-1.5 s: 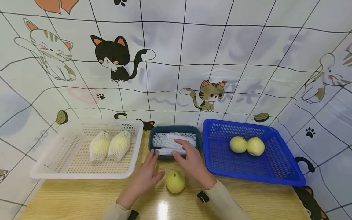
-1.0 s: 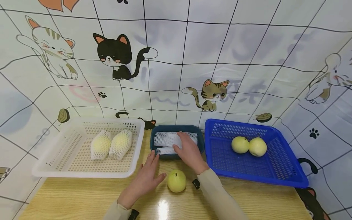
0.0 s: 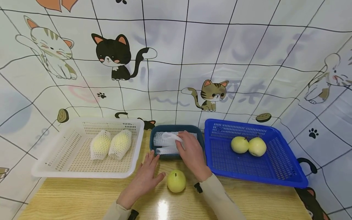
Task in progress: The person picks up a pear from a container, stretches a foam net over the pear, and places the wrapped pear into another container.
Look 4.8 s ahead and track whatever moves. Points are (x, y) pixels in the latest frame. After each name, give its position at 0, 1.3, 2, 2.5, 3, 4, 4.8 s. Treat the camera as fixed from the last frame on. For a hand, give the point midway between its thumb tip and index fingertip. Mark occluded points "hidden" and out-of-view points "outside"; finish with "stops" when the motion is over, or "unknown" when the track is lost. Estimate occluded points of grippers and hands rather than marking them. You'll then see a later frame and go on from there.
white foam net: (171, 138) (180, 158) (181, 176) (182, 179) (175, 185) (175, 173) (178, 173)
left hand: (163, 164) (178, 159) (177, 159) (177, 160) (177, 165) (167, 158) (171, 166)
right hand: (179, 139) (186, 160) (183, 168) (185, 168) (183, 162) (190, 165) (186, 165)

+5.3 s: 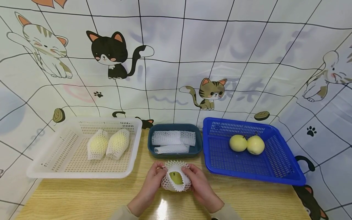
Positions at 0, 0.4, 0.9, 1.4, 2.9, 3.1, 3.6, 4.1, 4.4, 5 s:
left hand: (169, 169) (168, 170) (167, 171) (166, 173) (166, 179) (165, 177) (169, 177) (180, 182) (179, 184) (177, 176)
right hand: (183, 168) (183, 169) (185, 169) (187, 170) (189, 174) (189, 175) (190, 174) (179, 182) (181, 184) (180, 177)

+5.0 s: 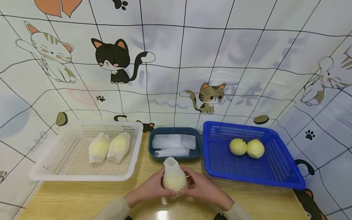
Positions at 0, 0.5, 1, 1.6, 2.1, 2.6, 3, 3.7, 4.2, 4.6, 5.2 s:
yellow pear: (175, 179) (171, 172) (170, 169) (172, 170) (175, 170) (178, 170) (178, 170) (182, 169) (174, 168) (168, 167) (148, 155)
white foam net: (174, 177) (171, 172) (170, 169) (172, 170) (175, 170) (178, 170) (178, 170) (182, 169) (174, 169) (168, 166) (148, 153)
left hand: (177, 179) (173, 171) (173, 169) (174, 167) (175, 173) (173, 174) (174, 177) (171, 173) (173, 163) (172, 165) (153, 153)
right hand: (181, 179) (182, 181) (185, 181) (185, 164) (182, 165) (182, 166) (182, 166) (186, 163) (187, 161) (186, 160) (176, 163)

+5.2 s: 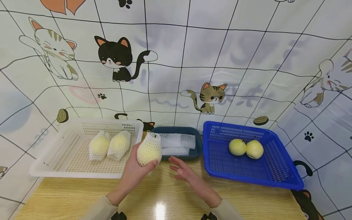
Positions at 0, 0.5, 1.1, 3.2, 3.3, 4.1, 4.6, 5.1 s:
yellow pear: (149, 153) (122, 143) (86, 133) (83, 140) stops
white foam net: (150, 151) (123, 142) (87, 131) (84, 139) (81, 141) stops
left hand: (153, 151) (126, 142) (88, 132) (84, 138) unknown
right hand: (176, 162) (149, 175) (135, 182) (133, 183) (134, 182) (186, 153) (219, 144) (243, 140)

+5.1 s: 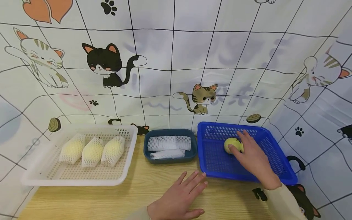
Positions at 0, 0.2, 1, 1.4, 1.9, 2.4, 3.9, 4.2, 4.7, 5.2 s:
yellow pear: (232, 145) (232, 145) (232, 145) (232, 145) (232, 146) (231, 146) (208, 151) (192, 158) (174, 178) (169, 183)
left hand: (206, 196) (210, 194) (211, 192) (210, 191) (212, 188) unknown
right hand: (235, 138) (247, 133) (240, 130) (232, 136) (231, 142) (230, 144) (209, 148) (194, 157) (173, 178) (169, 183)

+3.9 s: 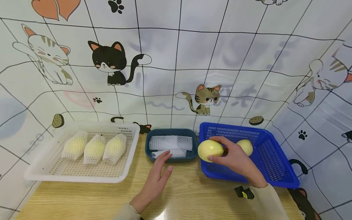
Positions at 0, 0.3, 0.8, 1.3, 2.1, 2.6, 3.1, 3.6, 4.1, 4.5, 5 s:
yellow pear: (210, 151) (195, 158) (175, 178) (170, 182) stops
white foam net: (172, 153) (172, 153) (172, 153) (172, 153) (172, 153) (172, 153) (168, 142) (171, 152) (170, 160) (169, 171) (180, 179)
left hand: (175, 161) (163, 158) (155, 160) (153, 161) (156, 152) (159, 152) (155, 145) (159, 154) (159, 166) (170, 151) (173, 158)
right hand: (212, 148) (196, 157) (175, 177) (170, 182) (170, 175) (179, 165) (187, 155) (191, 141) (186, 144) (179, 152) (182, 154)

